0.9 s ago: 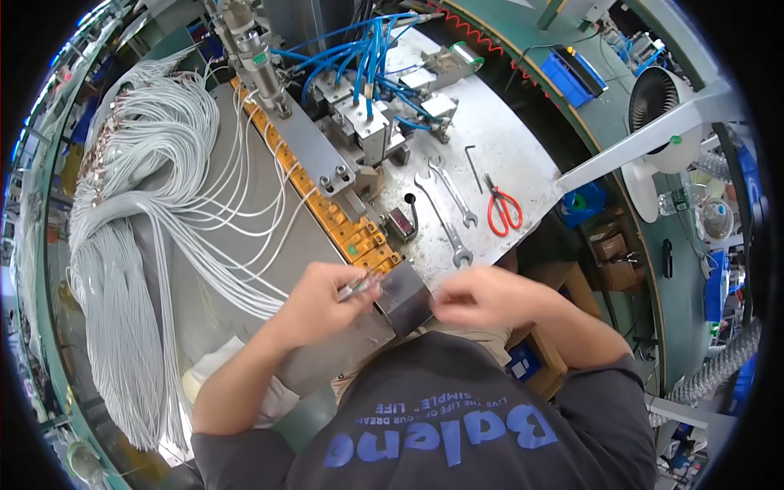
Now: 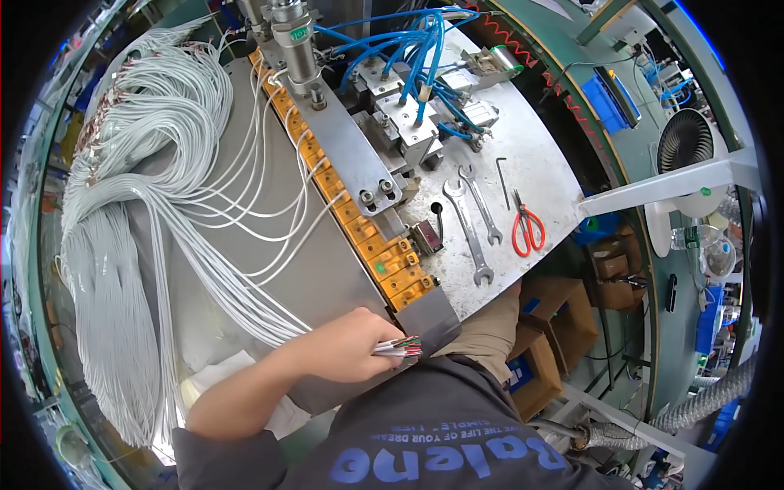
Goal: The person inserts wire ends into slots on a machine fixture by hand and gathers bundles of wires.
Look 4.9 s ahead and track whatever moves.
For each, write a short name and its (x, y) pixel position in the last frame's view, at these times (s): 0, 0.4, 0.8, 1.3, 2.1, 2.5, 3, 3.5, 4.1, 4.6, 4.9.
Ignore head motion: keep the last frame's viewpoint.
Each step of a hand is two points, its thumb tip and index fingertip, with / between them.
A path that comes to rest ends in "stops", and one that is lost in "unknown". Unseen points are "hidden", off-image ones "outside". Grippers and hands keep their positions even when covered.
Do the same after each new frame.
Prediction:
bundle of white cables: (251, 311) (250, 306) (248, 307) (256, 302) (245, 305) (249, 308) (250, 306) (241, 312) (236, 309) stops
single white cable: hidden hidden hidden hidden hidden hidden hidden (301, 282) (298, 296) (305, 303) (305, 303)
left hand: (399, 365)/(400, 357) (396, 364)/(396, 356) (394, 363)/(396, 355) (407, 311)/(404, 307) (401, 278)/(393, 274) (404, 291)/(394, 302) (401, 290)/(396, 294) (389, 294)/(390, 288) (365, 280)/(367, 273) (384, 278)/(382, 273) (375, 251)/(368, 250)
right hand: (509, 420)/(510, 426) (514, 428)/(516, 434) (519, 430)/(521, 435) (518, 315)/(514, 311) (409, 278)/(406, 275) (419, 287)/(414, 284) (418, 283)/(416, 282) (426, 267)/(430, 272) (410, 236)/(412, 249) (400, 267)/(399, 265) (416, 250)/(417, 249)

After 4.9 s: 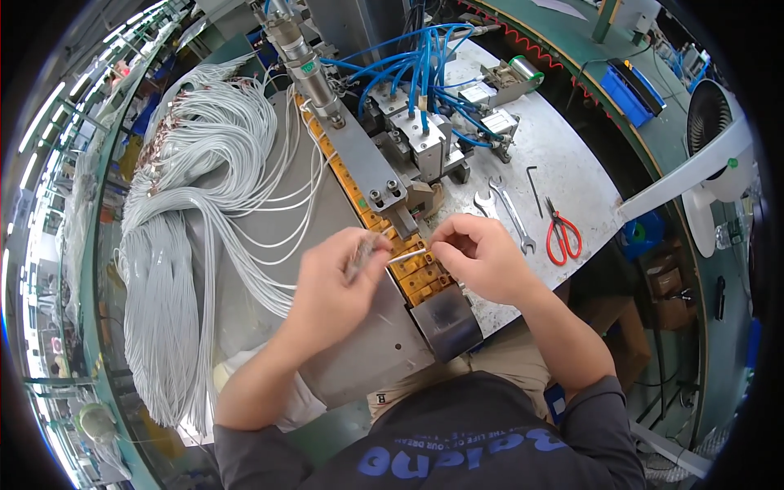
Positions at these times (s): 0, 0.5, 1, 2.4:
left hand: (390, 248)/(386, 249) (416, 288)/(409, 304) (414, 284)/(414, 291) (413, 292)/(415, 295)
right hand: (434, 251)/(436, 251) (432, 280)/(430, 280) (429, 278)/(426, 276) (422, 283)/(427, 284)

